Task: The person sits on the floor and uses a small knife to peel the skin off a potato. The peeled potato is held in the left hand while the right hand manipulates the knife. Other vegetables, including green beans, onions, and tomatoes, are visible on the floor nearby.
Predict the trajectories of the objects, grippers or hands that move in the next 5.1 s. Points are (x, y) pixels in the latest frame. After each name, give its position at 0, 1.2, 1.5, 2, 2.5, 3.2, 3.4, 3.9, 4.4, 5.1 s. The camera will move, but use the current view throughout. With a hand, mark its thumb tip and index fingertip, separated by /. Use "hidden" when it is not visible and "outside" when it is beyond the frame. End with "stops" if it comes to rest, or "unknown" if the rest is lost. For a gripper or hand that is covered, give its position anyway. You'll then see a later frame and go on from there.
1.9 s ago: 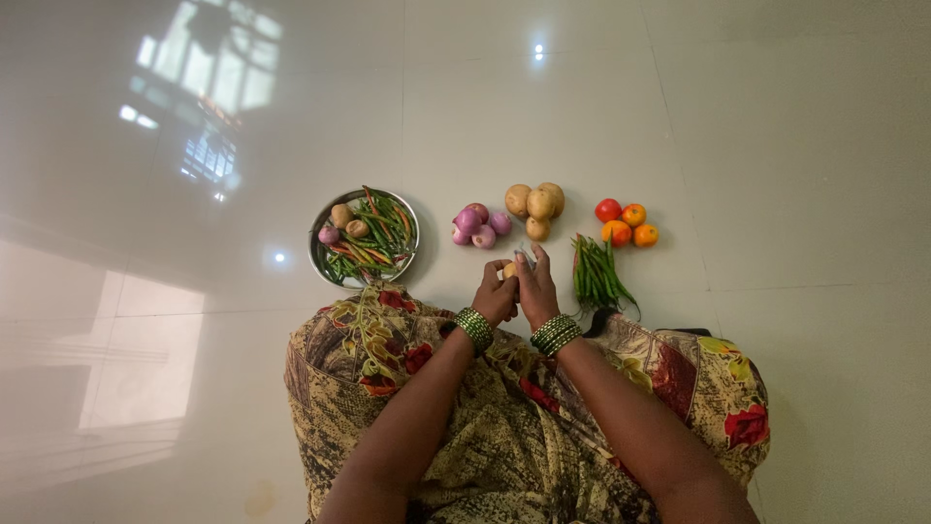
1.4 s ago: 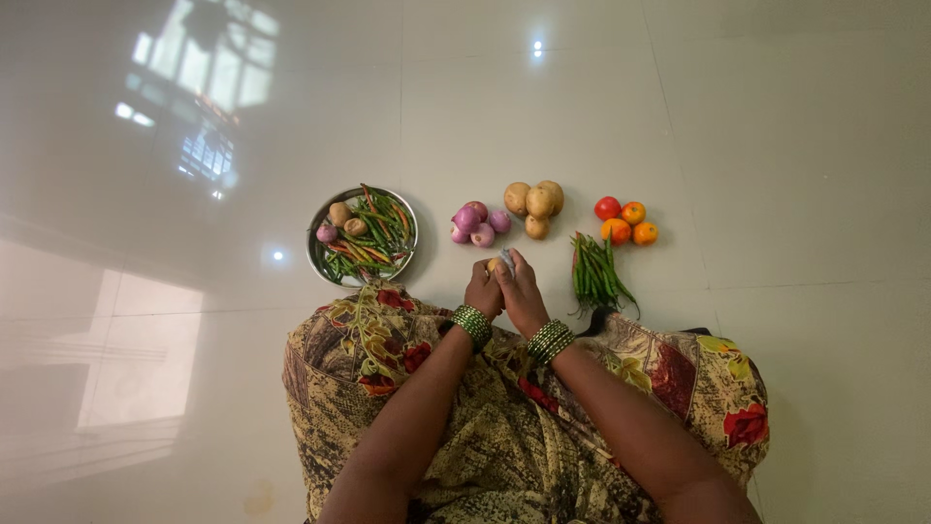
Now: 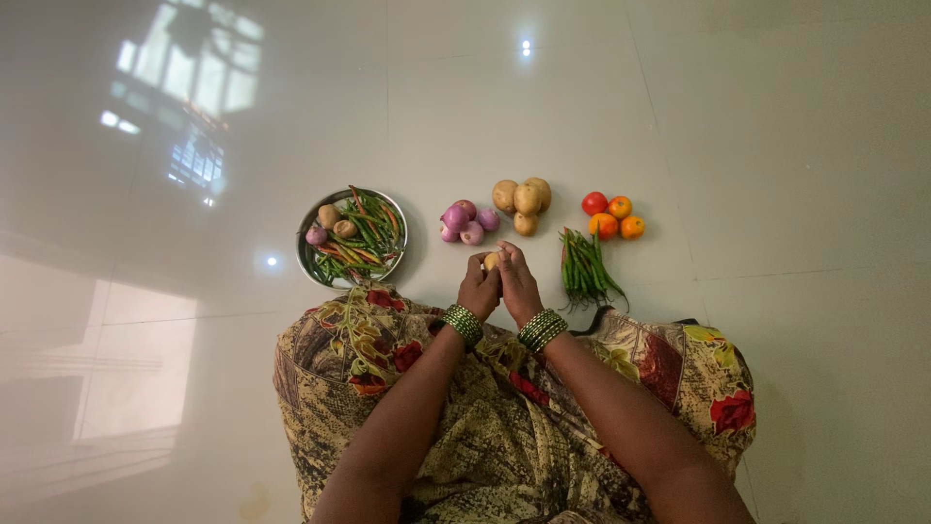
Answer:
right hand: (505, 253)/(500, 243) (516, 252)/(499, 254) (519, 250)/(509, 252) (523, 246)/(499, 242) (498, 259)/(495, 240) (514, 254)/(502, 252) (518, 251)/(503, 252) (515, 248)/(498, 246) (492, 266)/(484, 248) (502, 254)/(489, 254)

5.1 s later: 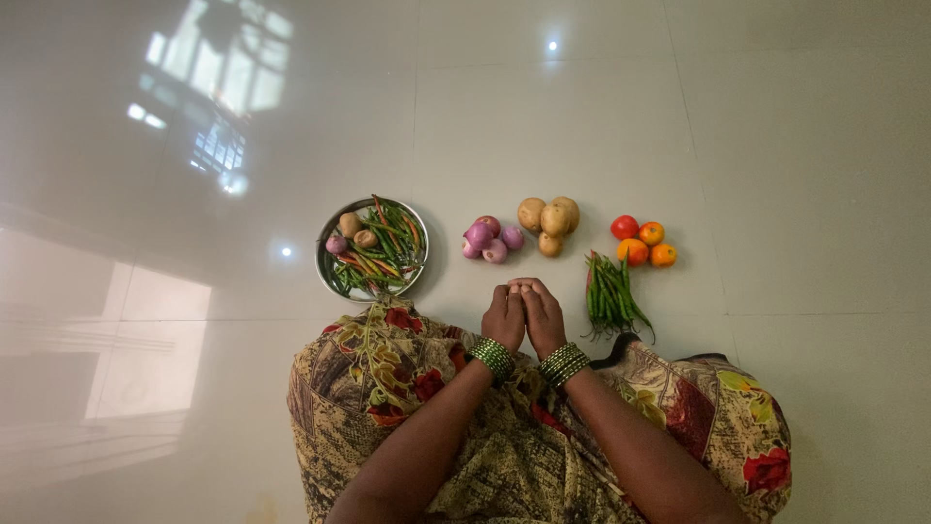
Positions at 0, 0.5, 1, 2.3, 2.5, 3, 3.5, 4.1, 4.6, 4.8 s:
small tan potato: hidden hidden hidden hidden (528, 315) (530, 308) (524, 302) (525, 294) (525, 296) (514, 287)
left hand: (515, 288)/(516, 291) (517, 297)/(517, 308) (520, 301)/(517, 312) (520, 306)/(518, 309) (520, 303)/(521, 300) (517, 296)/(520, 289) (509, 286)/(518, 289) (514, 278)/(526, 281) (511, 278)/(530, 282) (499, 275)/(516, 282)
right hand: (526, 287)/(512, 285) (528, 295)/(514, 299) (529, 298)/(516, 302) (533, 303)/(516, 304) (535, 302)/(517, 301) (543, 290)/(522, 288) (544, 286)/(521, 278) (534, 275)/(514, 277) (540, 277)/(514, 279) (526, 283)/(514, 269)

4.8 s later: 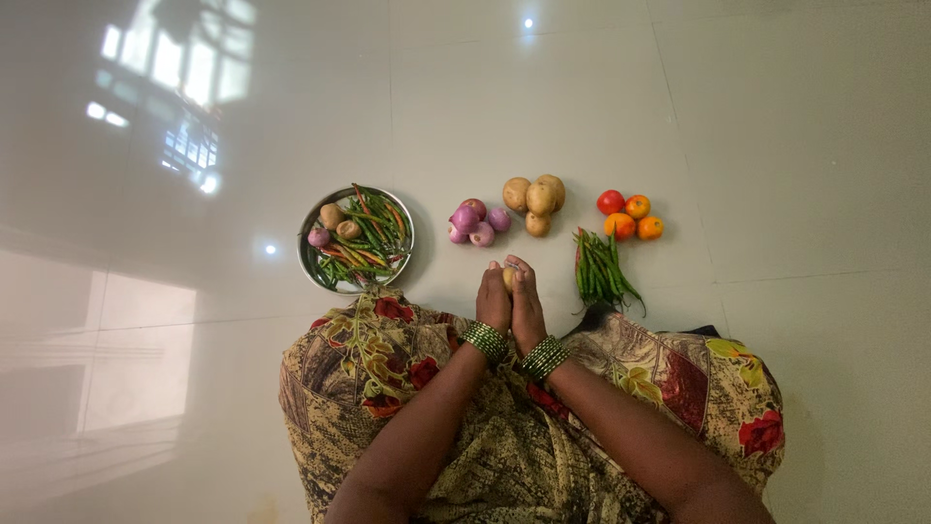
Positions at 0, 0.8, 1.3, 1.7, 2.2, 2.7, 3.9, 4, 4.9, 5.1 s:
small tan potato: (509, 278) (520, 283) (527, 286) (509, 271) (500, 268) hidden hidden hidden hidden hidden
left hand: (494, 266)/(511, 273) (508, 266)/(516, 277) (514, 270)/(521, 274) (494, 259)/(504, 267) (507, 257)/(506, 267) (521, 270)/(515, 276) (516, 272)/(507, 283) (518, 274)/(509, 283) (494, 275)/(489, 282) (497, 279)/(489, 285)
right hand: (522, 274)/(509, 260) (526, 275)/(515, 260) (542, 262)/(513, 271) (524, 266)/(510, 255) (507, 274)/(518, 248) (533, 254)/(510, 272) (528, 266)/(509, 267) (530, 262)/(507, 272) (490, 280)/(494, 263) (491, 279)/(494, 266)

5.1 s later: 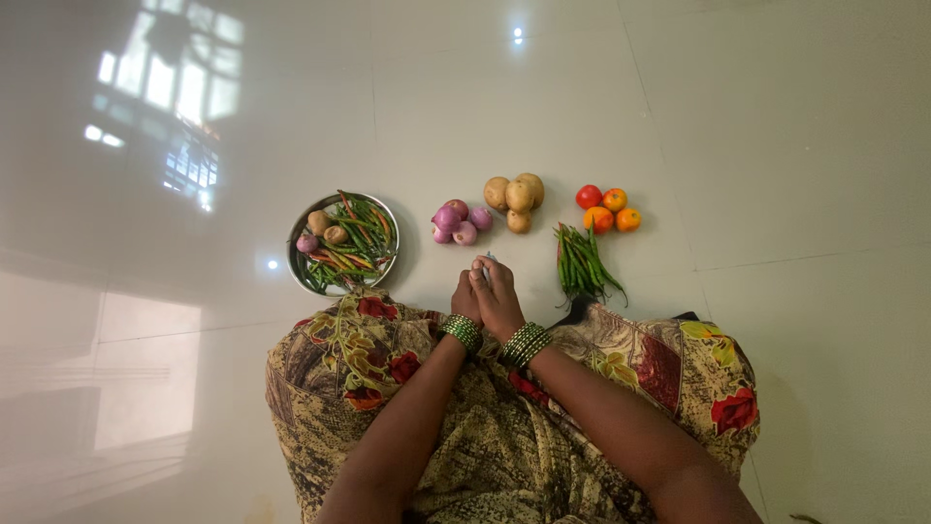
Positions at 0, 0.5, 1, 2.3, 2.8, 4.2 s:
left hand: (485, 274)/(478, 280) (485, 267)/(488, 281) (469, 263)/(479, 274) (476, 263)/(483, 277) stops
right hand: (475, 272)/(480, 260) (494, 257)/(478, 268) stops

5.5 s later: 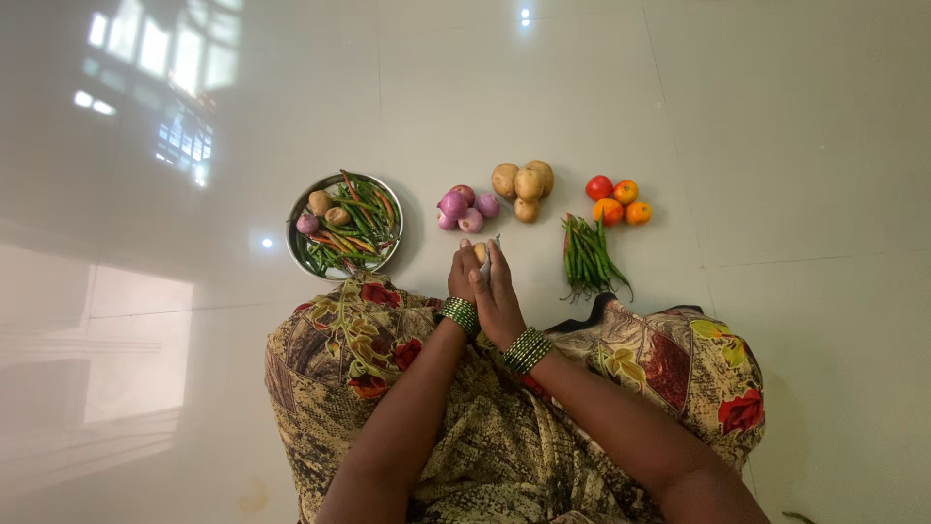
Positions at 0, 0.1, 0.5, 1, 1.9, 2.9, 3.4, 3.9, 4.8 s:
small tan potato: (480, 253) (480, 253) (492, 261) (502, 263) hidden hidden hidden (501, 275) hidden
left hand: (466, 243)/(485, 259) (468, 244)/(479, 256) (479, 245)/(491, 254) (493, 250)/(503, 256) (482, 248)/(478, 252) (486, 247)/(490, 249) (492, 255)/(498, 253) (493, 259)/(502, 254) (488, 257)/(490, 267)
right hand: (476, 273)/(494, 241) (475, 274)/(493, 240) (490, 260)/(497, 235) (515, 245)/(496, 241) (483, 268)/(497, 238) (482, 273)/(497, 242) (498, 258)/(491, 246) (504, 250)/(488, 249) (496, 266)/(495, 248)

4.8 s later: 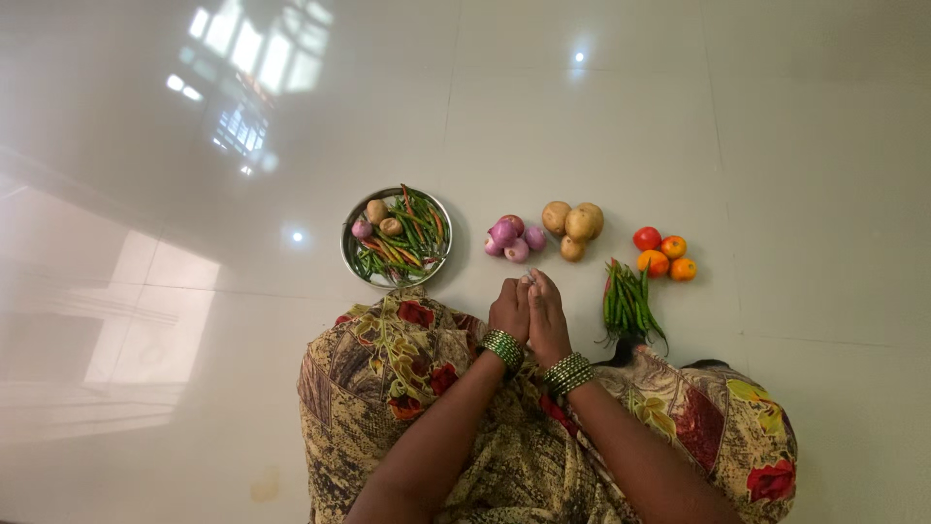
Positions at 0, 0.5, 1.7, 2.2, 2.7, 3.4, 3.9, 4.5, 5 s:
small tan potato: hidden hidden (530, 297) (533, 291) (527, 280) (533, 290) (527, 271) (534, 276) (539, 287)
small grey-blue knife: (529, 277) (540, 269) (532, 273) (539, 273) (541, 262) (533, 272) (539, 261) (544, 263) (541, 269)
left hand: (526, 280)/(524, 289) (527, 274)/(522, 286) (537, 290)/(531, 299) (544, 286)/(531, 286) (531, 275)/(528, 277) (542, 290)/(531, 288) (532, 268)/(522, 267) (544, 272)/(532, 283) (549, 287)/(537, 284)
right hand: (534, 290)/(534, 272) (525, 305)/(537, 270) (554, 278)/(531, 278) (557, 279)/(543, 271) (536, 289)/(537, 267) (551, 275)/(537, 272) (541, 278)/(545, 260) (540, 279)/(549, 258) (555, 275)/(547, 266)

